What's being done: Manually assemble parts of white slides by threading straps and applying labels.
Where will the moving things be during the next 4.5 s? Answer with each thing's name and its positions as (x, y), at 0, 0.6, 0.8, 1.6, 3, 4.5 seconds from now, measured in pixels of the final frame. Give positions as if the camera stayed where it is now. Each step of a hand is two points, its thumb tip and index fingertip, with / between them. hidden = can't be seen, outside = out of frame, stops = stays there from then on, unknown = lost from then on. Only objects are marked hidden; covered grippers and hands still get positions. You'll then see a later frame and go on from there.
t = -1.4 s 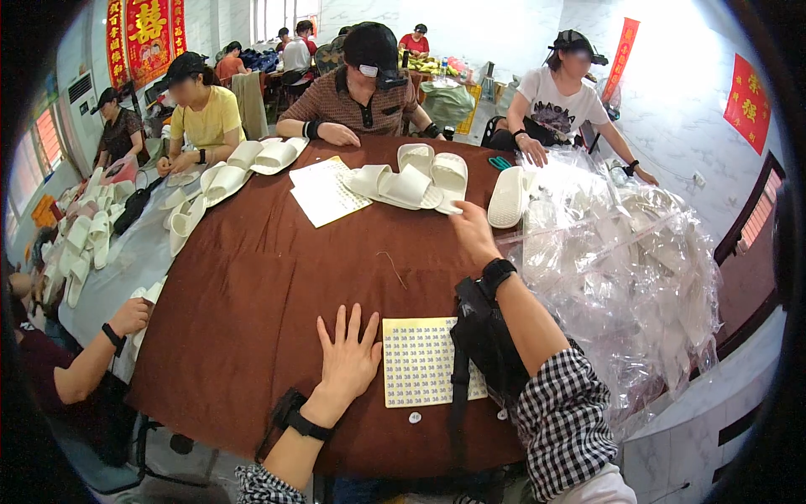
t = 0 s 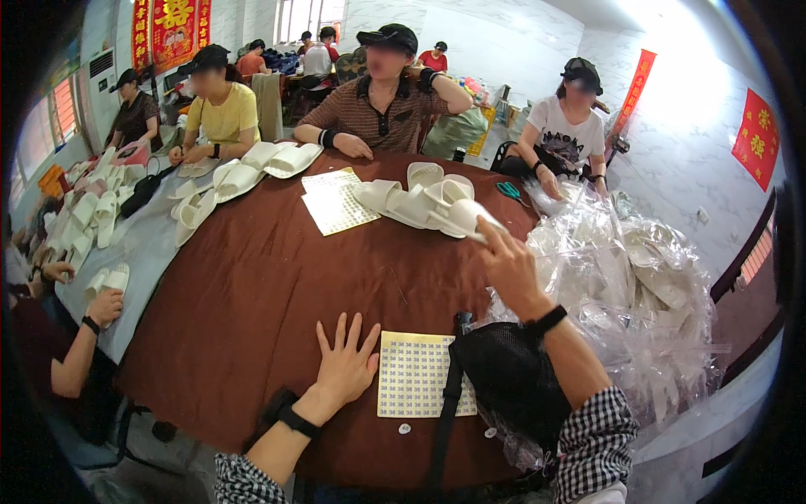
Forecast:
white slide: (476, 219) (364, 371) (358, 367) (285, 317) (280, 334) (263, 395)
white slide: (453, 223) (394, 282) (394, 282) (394, 282) (394, 282) (362, 338)
left hand: (377, 357)/(376, 326) (356, 378)/(354, 333) (350, 376)/(353, 330) (292, 305)/(334, 258) (353, 343)/(341, 308) (254, 398)/(236, 347)
right hand: (481, 251)/(481, 242) (320, 480)/(315, 459) outside (603, 487)/(605, 476) (594, 433)/(594, 422) (391, 364)/(408, 318)

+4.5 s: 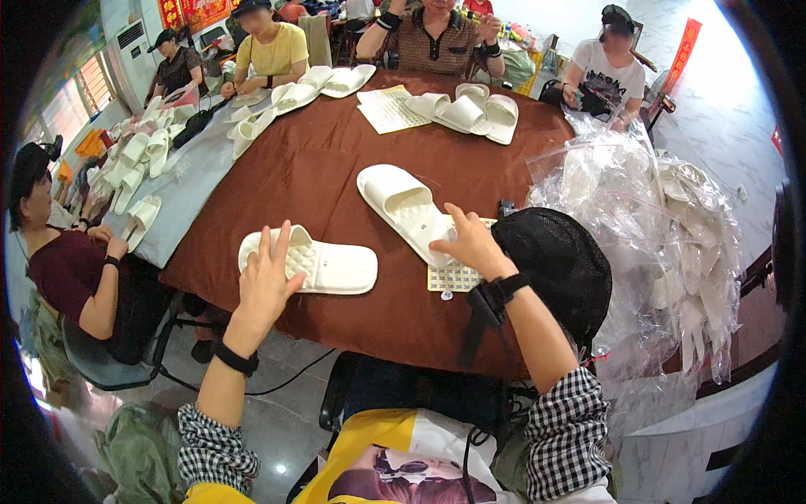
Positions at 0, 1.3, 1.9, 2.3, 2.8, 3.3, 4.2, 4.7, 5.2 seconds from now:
white slide: (309, 266) (348, 267) (344, 269) stops
white slide: (407, 214) (402, 261) stops
small round white sticker: (446, 295) (446, 295) (446, 295) (446, 295) (443, 295) (444, 298) (522, 315) stops
left hand: (298, 277)/(287, 223) (351, 236)/(371, 214) (364, 242)/(387, 217) (373, 256)/(386, 244) (363, 252)/(372, 244) stops
right hand: (433, 246)/(449, 205) (413, 274)/(414, 273) (466, 282)/(470, 282) (452, 291)/(458, 289) (450, 292)/(453, 288) (452, 295)/(458, 292) (526, 313)/(527, 311) (546, 315)/(539, 297) (538, 309)/(535, 300)

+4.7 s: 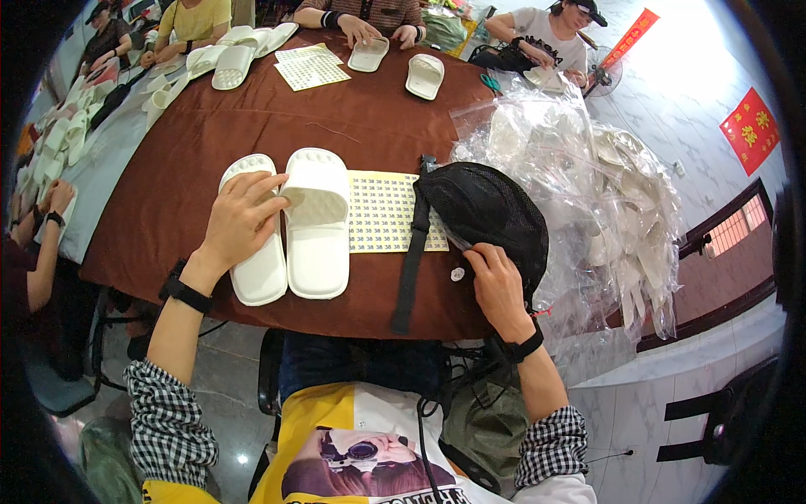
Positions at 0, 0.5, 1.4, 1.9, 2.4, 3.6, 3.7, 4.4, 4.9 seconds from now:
small size label: hidden hidden hidden hidden hidden hidden hidden (413, 171) (396, 190)
left hand: (271, 215)/(280, 206) (271, 211)/(283, 203) (403, 216)/(394, 183) (404, 216)/(396, 182) (404, 215)/(395, 181) (405, 221)/(396, 187) (405, 221)/(396, 187) (405, 217)/(396, 182) (381, 262)/(379, 223)
right hand: (478, 274)/(470, 254) (470, 267)/(466, 258) (415, 175)/(416, 178) (415, 176)/(415, 175) (414, 174)/(411, 173) (414, 176)/(414, 176) (414, 176)/(414, 176) (416, 167)/(419, 167) (397, 180)/(399, 177)

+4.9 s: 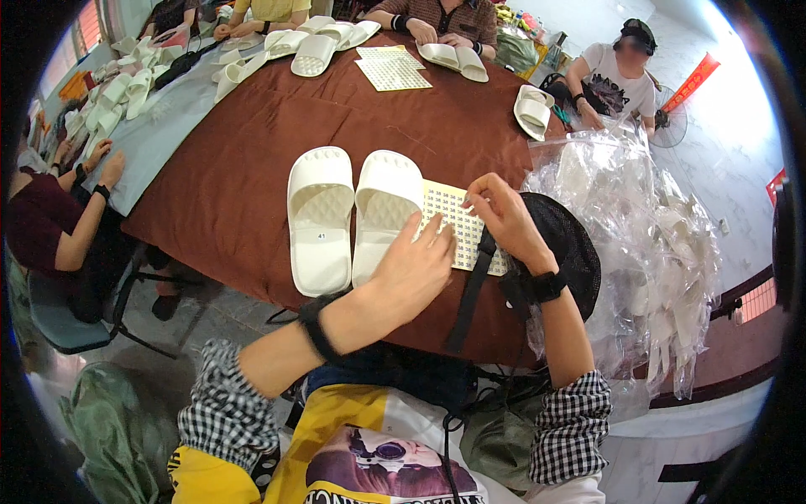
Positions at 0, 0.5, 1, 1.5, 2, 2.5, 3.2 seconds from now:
small size label: (467, 209) (387, 237) (387, 240) (386, 236) (386, 240) (387, 239) hidden
left hand: (439, 277)/(445, 238) (377, 301)/(375, 268) (379, 282)/(385, 248) (377, 280)/(388, 243) (375, 280)/(388, 245) (373, 279)/(387, 243) (385, 283)/(387, 248)
right hand: (470, 200)/(472, 197) (395, 234)/(399, 228) (398, 232)/(399, 225) (397, 229)/(400, 221) (415, 260)/(394, 241) (418, 273)/(399, 243) (417, 276)/(406, 253)

